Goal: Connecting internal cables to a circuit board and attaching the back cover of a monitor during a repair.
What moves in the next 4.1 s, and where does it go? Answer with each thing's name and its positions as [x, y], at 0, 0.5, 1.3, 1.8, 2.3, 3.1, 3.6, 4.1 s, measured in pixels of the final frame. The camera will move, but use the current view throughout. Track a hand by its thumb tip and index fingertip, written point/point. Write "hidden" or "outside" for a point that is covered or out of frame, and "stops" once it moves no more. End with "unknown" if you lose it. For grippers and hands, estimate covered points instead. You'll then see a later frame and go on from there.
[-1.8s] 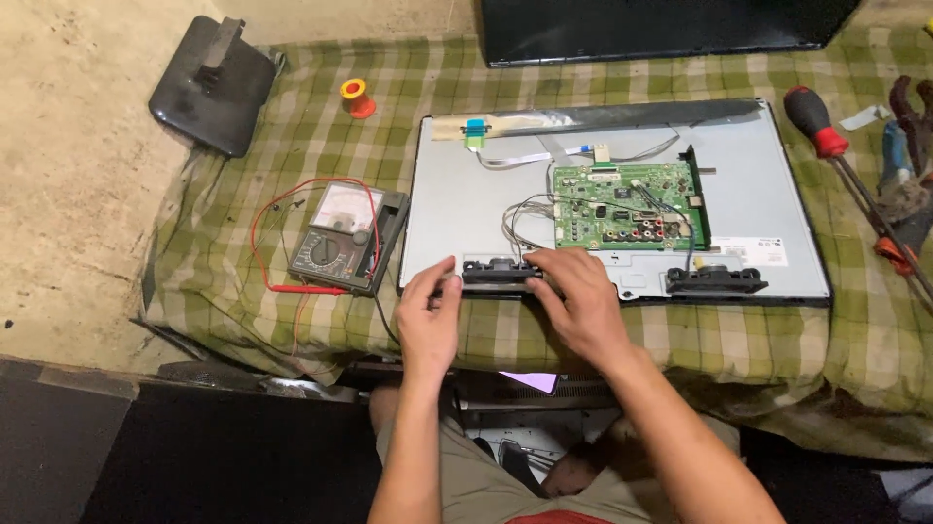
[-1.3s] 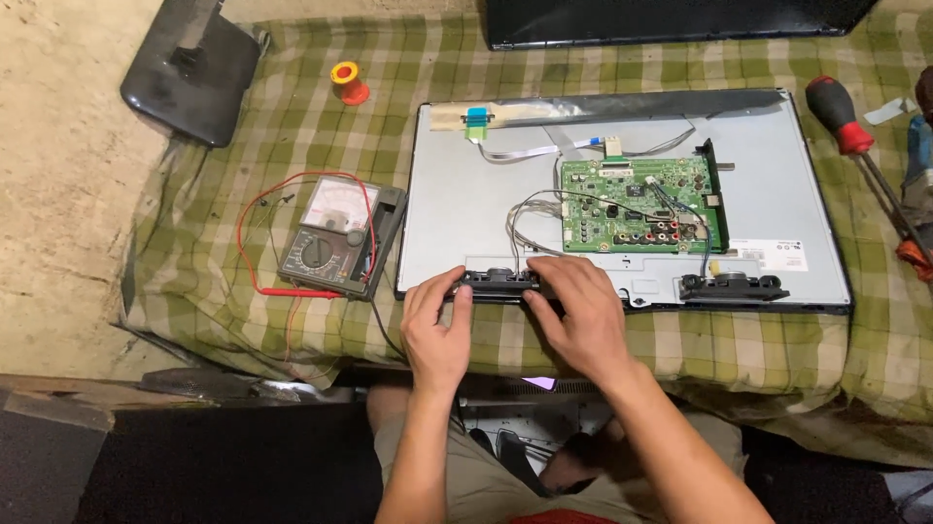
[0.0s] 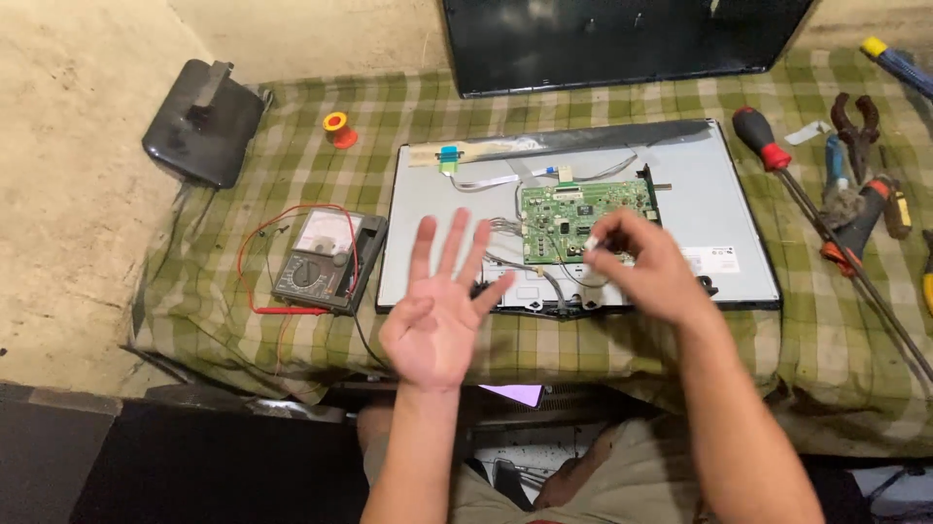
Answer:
black speaker module: [457, 290] [457, 290] [457, 290] [457, 290] [457, 290] [457, 290] [464, 254] [657, 276]
black speaker module: [704, 285] [704, 285] [704, 285] [704, 285] [670, 285] [393, 270] [297, 274] [359, 263]
speaker wire with white connector: [571, 268] [559, 268] [578, 265] [582, 229] [606, 218] [364, 206] [342, 235] [473, 258]
left hand: [438, 305]/[426, 217] [434, 296]/[539, 209] [501, 300]/[542, 236] [561, 226]/[555, 211] [605, 204]/[603, 211] [393, 223]/[370, 203] [294, 240]/[264, 216] [366, 242]/[357, 225]
right hand: [585, 266]/[587, 248] [549, 314]/[537, 291] [545, 323]/[544, 314] [606, 262]/[597, 241] [672, 295]/[672, 266] [430, 316]/[427, 263] [463, 264]/[469, 245] [663, 283]/[652, 256]

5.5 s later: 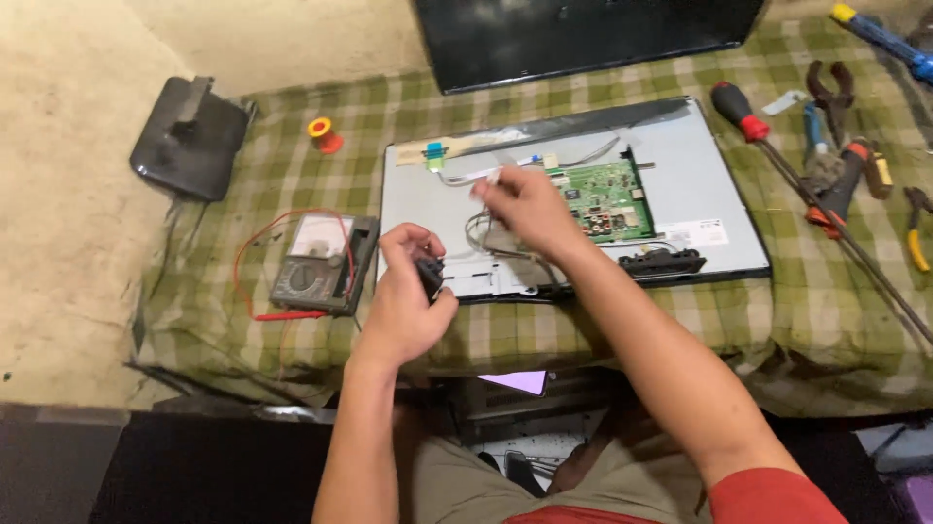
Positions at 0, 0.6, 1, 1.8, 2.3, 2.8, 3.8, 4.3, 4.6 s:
black speaker module: [429, 274] [459, 270] [464, 280] [466, 280] [459, 285] [457, 286] [479, 285] stops
speaker wire with white connector: [488, 211] [508, 213] [514, 220] [509, 222] [502, 224] [514, 214] stops
left hand: [445, 292]/[422, 238] [470, 274]/[473, 255] [486, 297]/[485, 260] [473, 283]/[492, 269] [451, 282]/[445, 272] [446, 283]/[434, 272] [509, 221]/[511, 218] [515, 230]/[510, 224] [511, 233]/[509, 238]
right hand: [480, 189]/[482, 198] [527, 197]/[518, 189] [531, 203]/[522, 196] [525, 208]/[516, 201] [517, 216]/[507, 209] [532, 209]/[522, 199] [521, 221]/[514, 210] [518, 232]/[520, 223] [549, 213]/[549, 204]

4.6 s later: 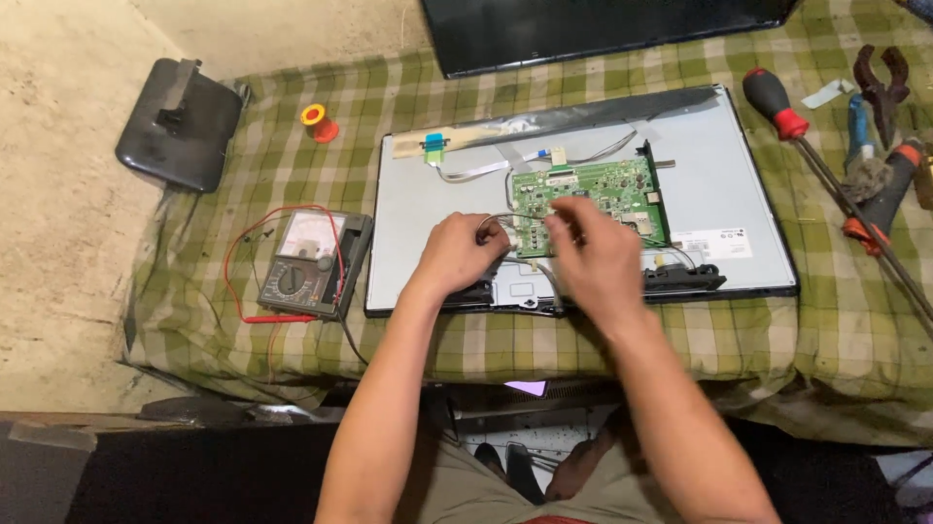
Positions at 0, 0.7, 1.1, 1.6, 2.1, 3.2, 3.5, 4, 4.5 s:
speaker wire with white connector: [513, 217] [542, 212] [548, 211] [552, 244] [557, 253] [523, 259] [522, 251] [520, 257] [532, 237]
left hand: [506, 241]/[504, 246] [506, 240]/[503, 247] [509, 241]/[503, 248] [516, 238]/[516, 203] [508, 252]/[514, 244] [505, 261]/[507, 260] [509, 264]/[510, 261] [513, 248]/[508, 249] [540, 269]/[525, 266]
right hand: [546, 223]/[547, 214] [615, 220]/[614, 190] [639, 213]/[644, 178] [601, 241]/[596, 235] [603, 258]/[616, 257] [533, 280]/[539, 260] [532, 279]/[538, 265] [530, 270]/[535, 263] [540, 244]/[541, 236]

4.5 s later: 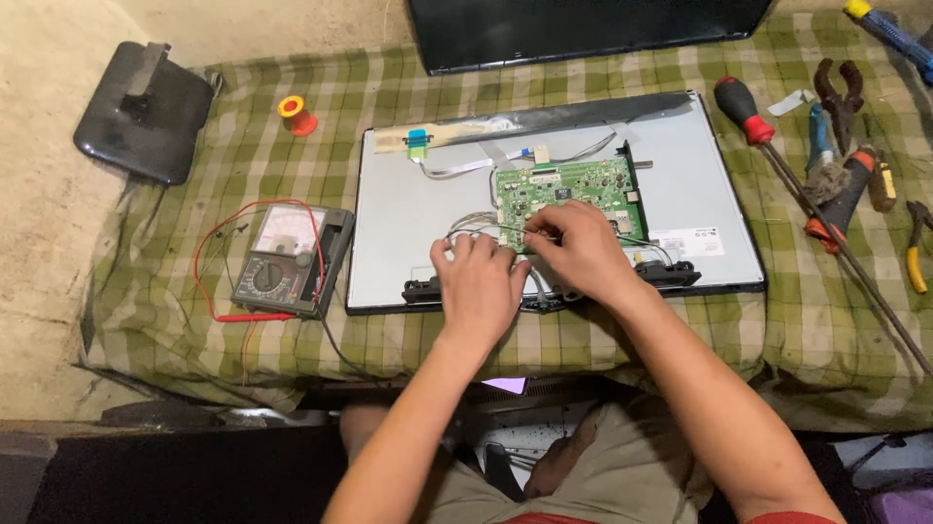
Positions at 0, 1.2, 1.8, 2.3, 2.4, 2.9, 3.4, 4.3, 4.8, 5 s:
speaker wire with white connector: [518, 233] [547, 249] [588, 234] [620, 230] [621, 227] [633, 225] [646, 232] [658, 241] [663, 245] [654, 246]
left hand: [525, 265]/[510, 262] [512, 267]/[517, 265] [539, 260]/[543, 242] [578, 259]/[584, 256] [577, 259]/[593, 246] [615, 245]/[619, 245] [621, 246]/[624, 254] [634, 256]/[639, 260] [633, 262]/[638, 257] [638, 262]/[622, 260]
right hand: [526, 239]/[527, 232] [572, 236]/[558, 234] [649, 244]/[643, 236] [669, 244]/[653, 247] [667, 244]/[646, 246] [655, 243]/[646, 246] [660, 243]/[654, 251] [656, 245]/[653, 258] [662, 251]/[649, 252] [665, 251]/[650, 253]

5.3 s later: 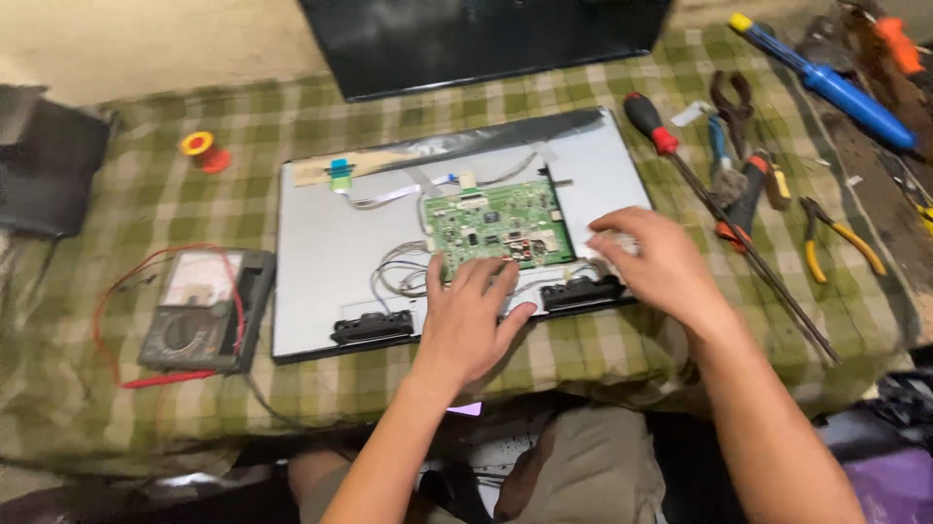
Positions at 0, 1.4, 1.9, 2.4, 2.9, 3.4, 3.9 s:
left hand: [531, 307]/[516, 268] [519, 279]/[468, 237] [437, 326]/[410, 277] [537, 274]/[472, 249] [507, 267]/[460, 208] [367, 343]/[318, 290] [356, 342]/[302, 283]
right hand: [598, 243]/[589, 230] [406, 349]/[402, 312] [400, 337]/[400, 270] [403, 337]/[414, 278] [408, 382]/[387, 312] [638, 234]/[648, 219] [593, 164]/[592, 138]

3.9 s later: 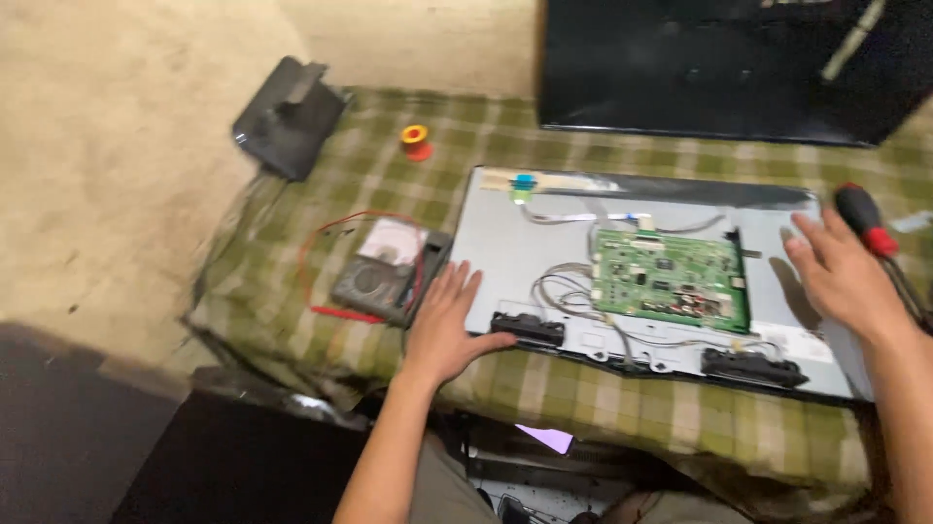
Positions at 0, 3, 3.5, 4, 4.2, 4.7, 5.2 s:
black monitor back cover: [722, 67] hidden hidden [688, 223] [672, 251] [673, 263] [660, 251]
left hand: [515, 338]/[478, 272] [524, 326]/[474, 257] [519, 329]/[469, 263] [516, 322]/[472, 267] [515, 318]/[462, 268] [529, 324]/[513, 272] [529, 321]/[505, 268]

